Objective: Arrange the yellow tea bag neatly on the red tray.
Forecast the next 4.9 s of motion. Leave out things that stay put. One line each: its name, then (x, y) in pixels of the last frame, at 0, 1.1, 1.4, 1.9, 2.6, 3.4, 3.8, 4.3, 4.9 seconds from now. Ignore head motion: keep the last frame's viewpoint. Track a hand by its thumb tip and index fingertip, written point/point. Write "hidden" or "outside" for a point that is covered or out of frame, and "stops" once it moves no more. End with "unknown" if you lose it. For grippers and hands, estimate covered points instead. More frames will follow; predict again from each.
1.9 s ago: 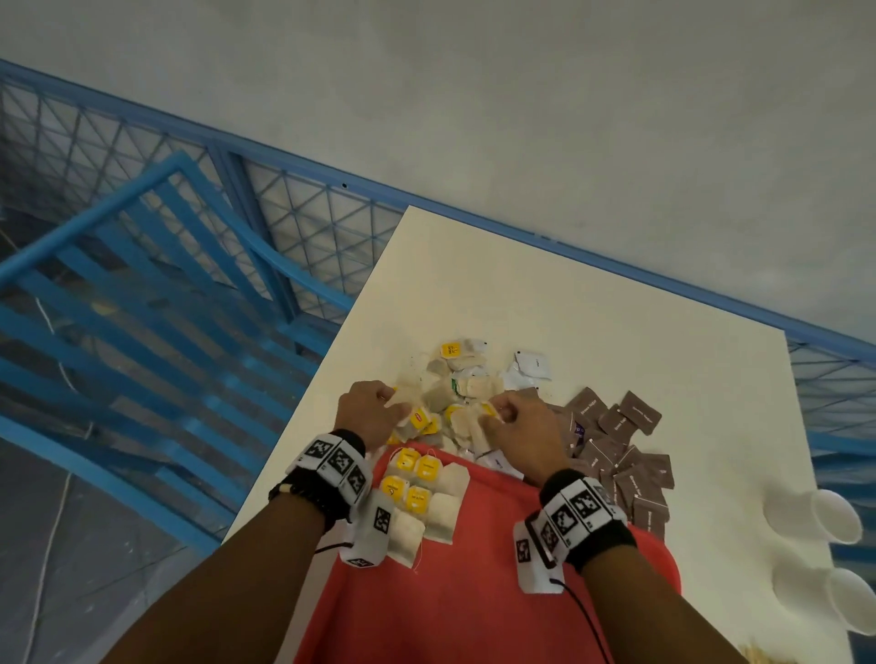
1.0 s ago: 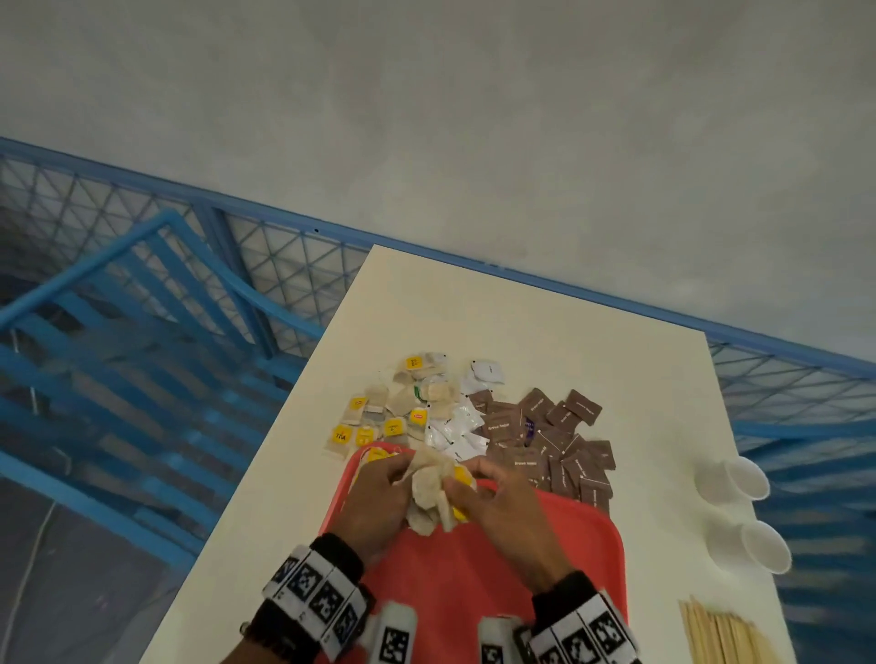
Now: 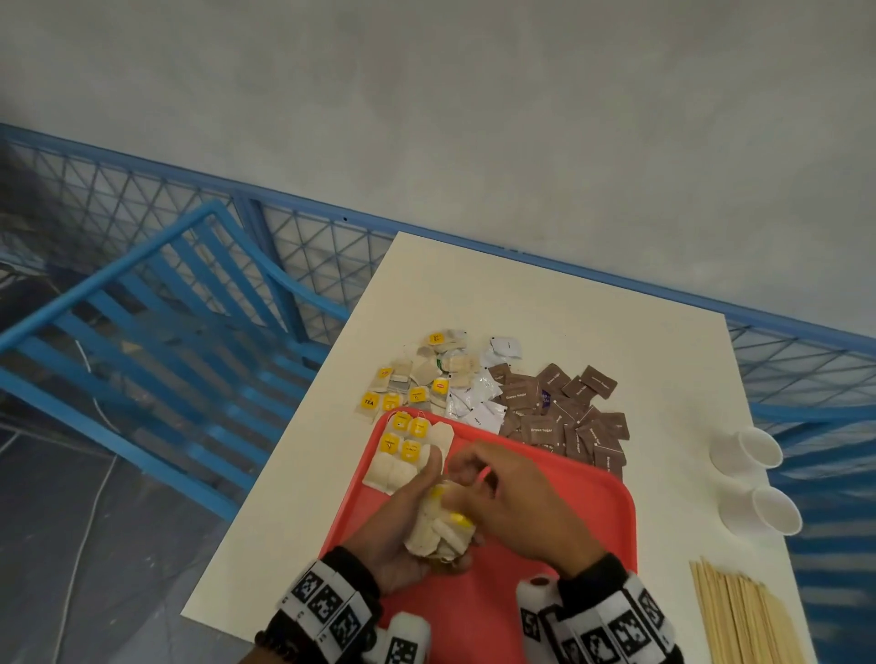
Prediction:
bunch of yellow-tagged tea bags: (439, 527) (412, 449) (391, 444) (318, 456) (307, 493) (424, 528) (434, 517) (411, 521) (351, 461)
yellow-tagged tea bag: hidden (473, 449) (454, 444) (442, 478) (420, 488) hidden hidden hidden (422, 488)
yellow-tagged tea bag: hidden hidden hidden hidden hidden hidden hidden (438, 495) (406, 446)
left hand: (443, 449)/(489, 498) (465, 440)/(458, 448) (440, 437)/(437, 445) (358, 438)/(358, 448) (294, 424)/(350, 471) (432, 449)/(448, 509) (447, 460)/(459, 481) (433, 468)/(435, 496) (396, 441)/(391, 457)
right hand: (445, 494)/(455, 480) (480, 468)/(477, 440) (461, 463)/(461, 441) (446, 483)/(449, 497) (428, 472)/(441, 488) (432, 498)/(446, 499) (451, 546)/(430, 523) (453, 498)/(449, 492) (413, 493)/(407, 477)

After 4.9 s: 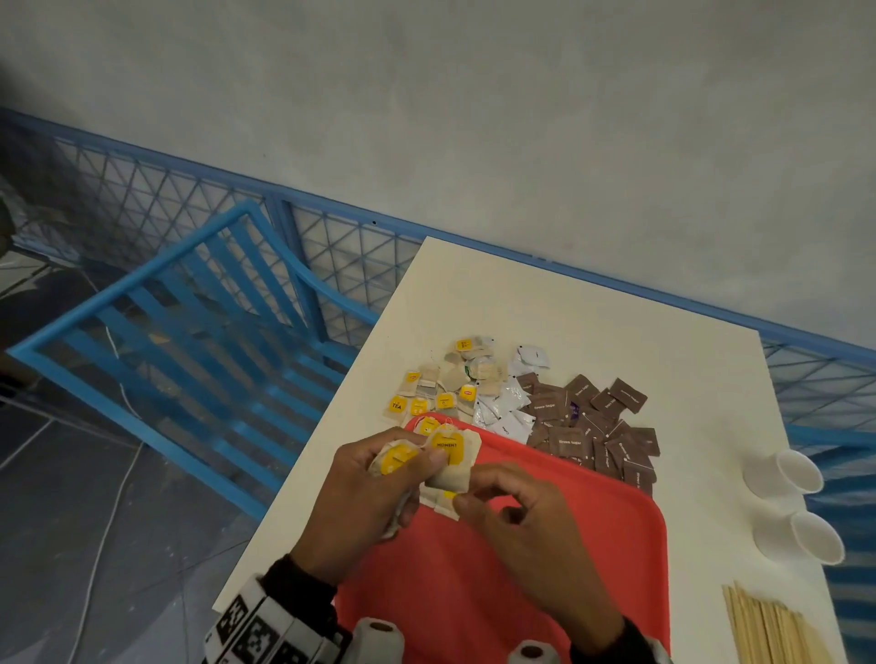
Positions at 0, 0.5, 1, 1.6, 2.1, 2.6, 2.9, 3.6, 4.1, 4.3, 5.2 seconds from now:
bunch of yellow-tagged tea bags: (397, 468) (355, 480) (295, 508) (309, 507) (394, 508) (426, 470) (406, 456) (322, 524) (341, 514) (377, 519) (439, 508)
yellow-tagged tea bag: (450, 456) (412, 480) (388, 489) (390, 489) hidden hidden hidden (396, 488) stops
yellow-tagged tea bag: hidden hidden hidden hidden (421, 493) (483, 461) (462, 450) (421, 506) hidden hidden hidden
yellow-tagged tea bag: hidden hidden hidden hidden hidden hidden hidden hidden hidden (380, 509) (509, 479)
left hand: (443, 451)/(436, 466) (392, 470)/(391, 484) (330, 497)/(329, 514) (300, 444)/(355, 485) (417, 458)/(427, 484) (473, 465)/(475, 452) (448, 445)/(445, 454) (340, 471)/(365, 497) (321, 441)/(389, 484) (355, 441)/(424, 482) (489, 518)/(480, 495)
right hand: (458, 504)/(450, 487) (420, 496)/(419, 503) (391, 502)/(394, 516) (399, 489)/(397, 495) (424, 481)/(431, 485) (494, 467)/(502, 472) (463, 470)/(462, 474) (423, 516)/(433, 537) (395, 480)/(413, 499) (366, 531)/(379, 485) (507, 488)/(506, 480)

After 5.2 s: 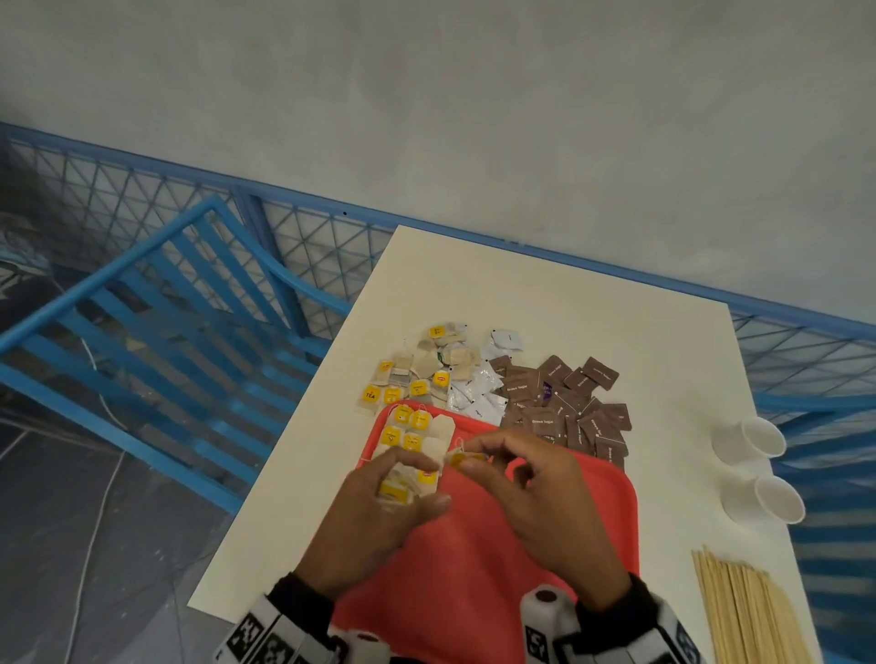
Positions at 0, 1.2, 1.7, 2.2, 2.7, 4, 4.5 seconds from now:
bunch of yellow-tagged tea bags: (397, 490) (284, 477) (305, 493) (374, 504) (388, 525) (321, 449) (326, 442)
yellow-tagged tea bag: (464, 457) (426, 511) (417, 502) hidden hidden (419, 501) (419, 501)
yellow-tagged tea bag: hidden hidden hidden (371, 489) (423, 484) (389, 432) (382, 433)
left hand: (447, 497)/(439, 476) (321, 460)/(330, 478) (294, 426)/(355, 466) (358, 424)/(404, 452) (397, 455)/(428, 490) (372, 438)/(376, 435) (369, 436)/(371, 432)
right hand: (462, 466)/(461, 459) (422, 516)/(424, 527) (409, 479)/(429, 493) (363, 532)/(368, 488) (437, 479)/(436, 492) (403, 431)/(398, 434) (395, 435)/(389, 440)

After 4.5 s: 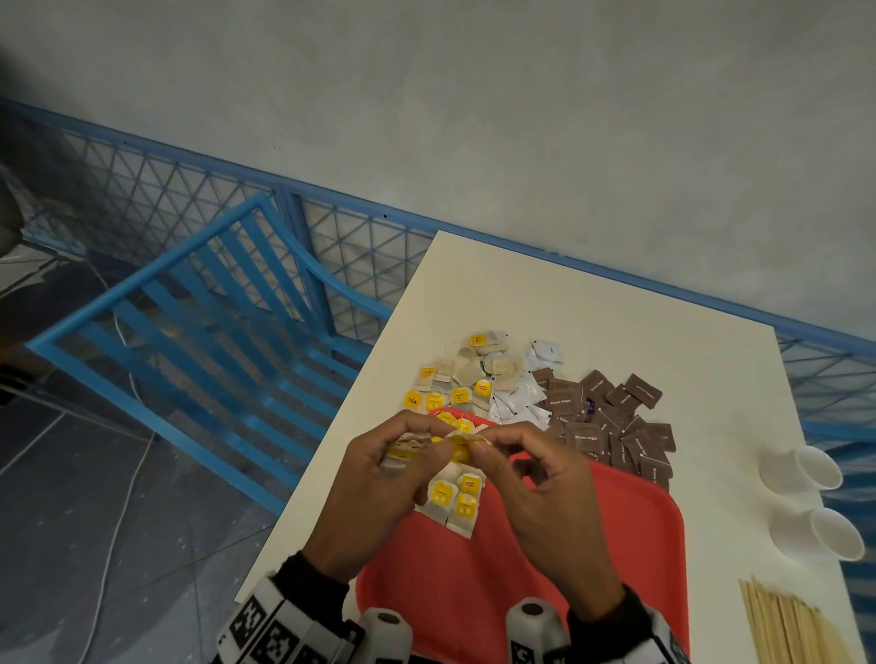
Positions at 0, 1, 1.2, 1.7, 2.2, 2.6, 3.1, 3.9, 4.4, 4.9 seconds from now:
bunch of yellow-tagged tea bags: (405, 450) (361, 459) (319, 476) (299, 500) (379, 506) (443, 537) (457, 514) (453, 502) (433, 470) (382, 476)
yellow-tagged tea bag: (461, 445) (428, 460) (427, 517) (408, 514) hidden hidden hidden hidden hidden (408, 516)
yellow-tagged tea bag: hidden hidden hidden hidden (380, 496) (459, 512) (513, 504) (521, 486) (495, 470) (467, 485)
left hand: (448, 447)/(449, 443) (406, 441)/(406, 460) (359, 454)/(364, 471) (331, 469)/(349, 499) (354, 435)/(420, 477) (436, 454)/(480, 498) (501, 503)/(495, 512) (500, 493)/(493, 493) (479, 464)/(477, 468) (425, 456)/(431, 474)
right hand: (476, 448)/(471, 453) (438, 466)/(438, 473) (430, 527)/(439, 541) (408, 522)/(428, 523) (398, 506)/(401, 487) (468, 511)/(474, 519) (523, 494)/(512, 513) (536, 475)/(516, 478) (499, 499)/(495, 487) (468, 491)/(475, 506)

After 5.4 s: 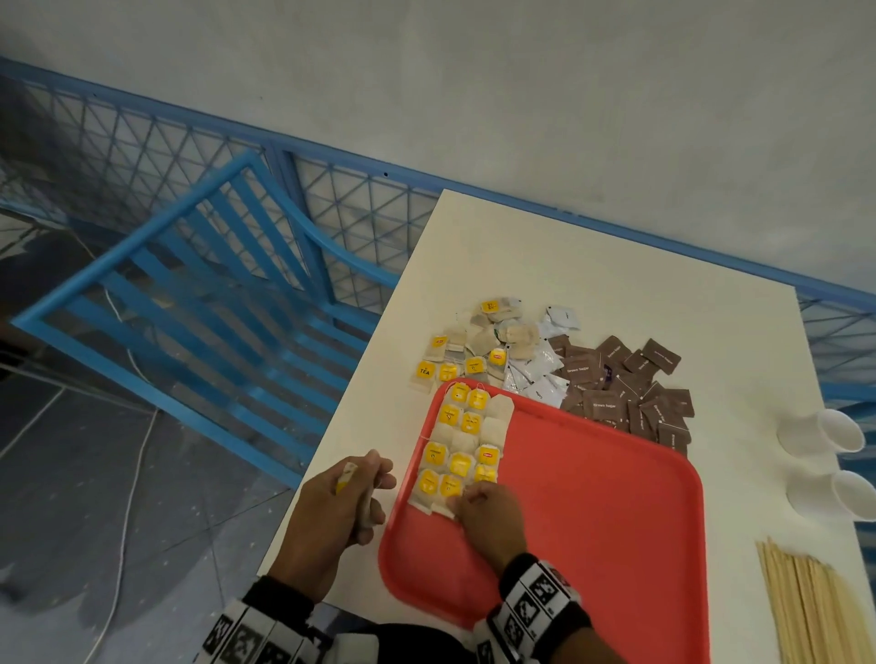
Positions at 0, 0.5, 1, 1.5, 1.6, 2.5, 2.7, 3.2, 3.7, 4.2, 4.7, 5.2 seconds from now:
bunch of yellow-tagged tea bags: (356, 496) (387, 486) (476, 509) (517, 495) (518, 495) (509, 499) (486, 488) (481, 463) (496, 489) (469, 491) (446, 493) (384, 487)
yellow-tagged tea bag: hidden (386, 482) (476, 501) (527, 495) (530, 499) (540, 512) (622, 494) (638, 453) (556, 507) (510, 506) (491, 500) (493, 500)
left hand: (374, 455)/(393, 472) (356, 423)/(425, 451) (458, 435)/(510, 470) (562, 493)/(537, 484) (560, 496)/(533, 490) (533, 478)/(541, 484) (509, 473)/(524, 477) (508, 432)/(526, 452) (553, 504)/(546, 509) (511, 494)/(497, 518) (486, 491)/(495, 493) (421, 477)/(432, 481)
right hand: (451, 504)/(460, 516) (459, 466)/(476, 473) (481, 502)/(481, 497) (557, 475)/(566, 467) (583, 461)/(574, 468) (672, 441)/(628, 461) (707, 433)/(666, 488) (697, 394)/(695, 468) (680, 391)/(658, 435) (520, 493)/(515, 491) (493, 484)/(505, 475) (495, 494)/(501, 510)

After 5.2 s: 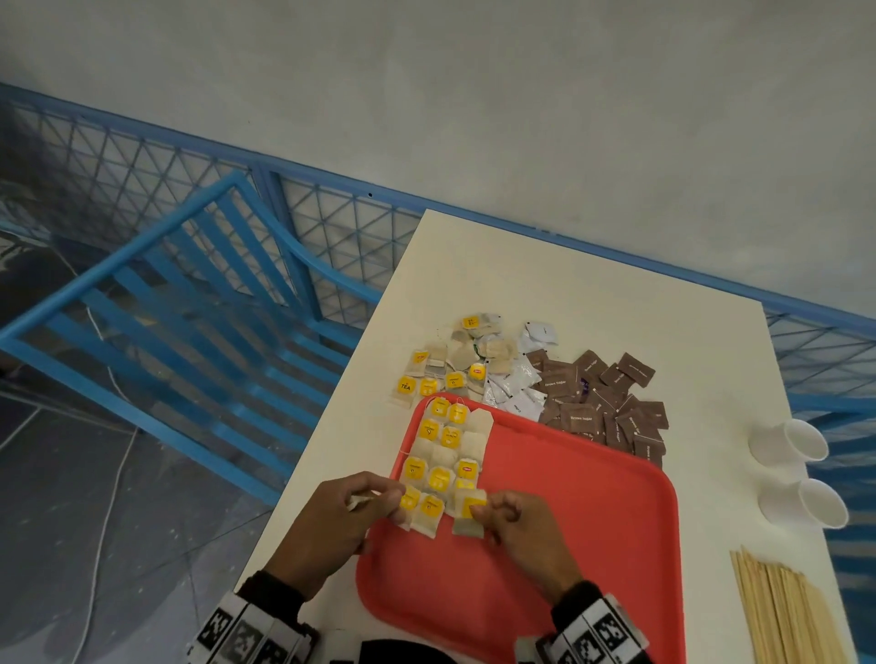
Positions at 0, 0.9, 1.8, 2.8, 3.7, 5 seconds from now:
bunch of yellow-tagged tea bags: (360, 501) (388, 509) (388, 500) (285, 529) hidden hidden
yellow-tagged tea bag: (471, 513) hidden (456, 534) stops
yellow-tagged tea bag: hidden (390, 504) (437, 486) (392, 527) hidden (395, 531)
left hand: (397, 491)/(407, 495) (372, 431)/(440, 476) (439, 493)/(433, 500) (320, 504)/(327, 525) (368, 445)/(437, 467) (393, 522)/(392, 521)
right hand: (472, 507)/(479, 523) (418, 498)/(419, 481) (444, 483)/(447, 483) (408, 523)/(410, 515) (414, 516)/(403, 519) (443, 515)/(451, 520)

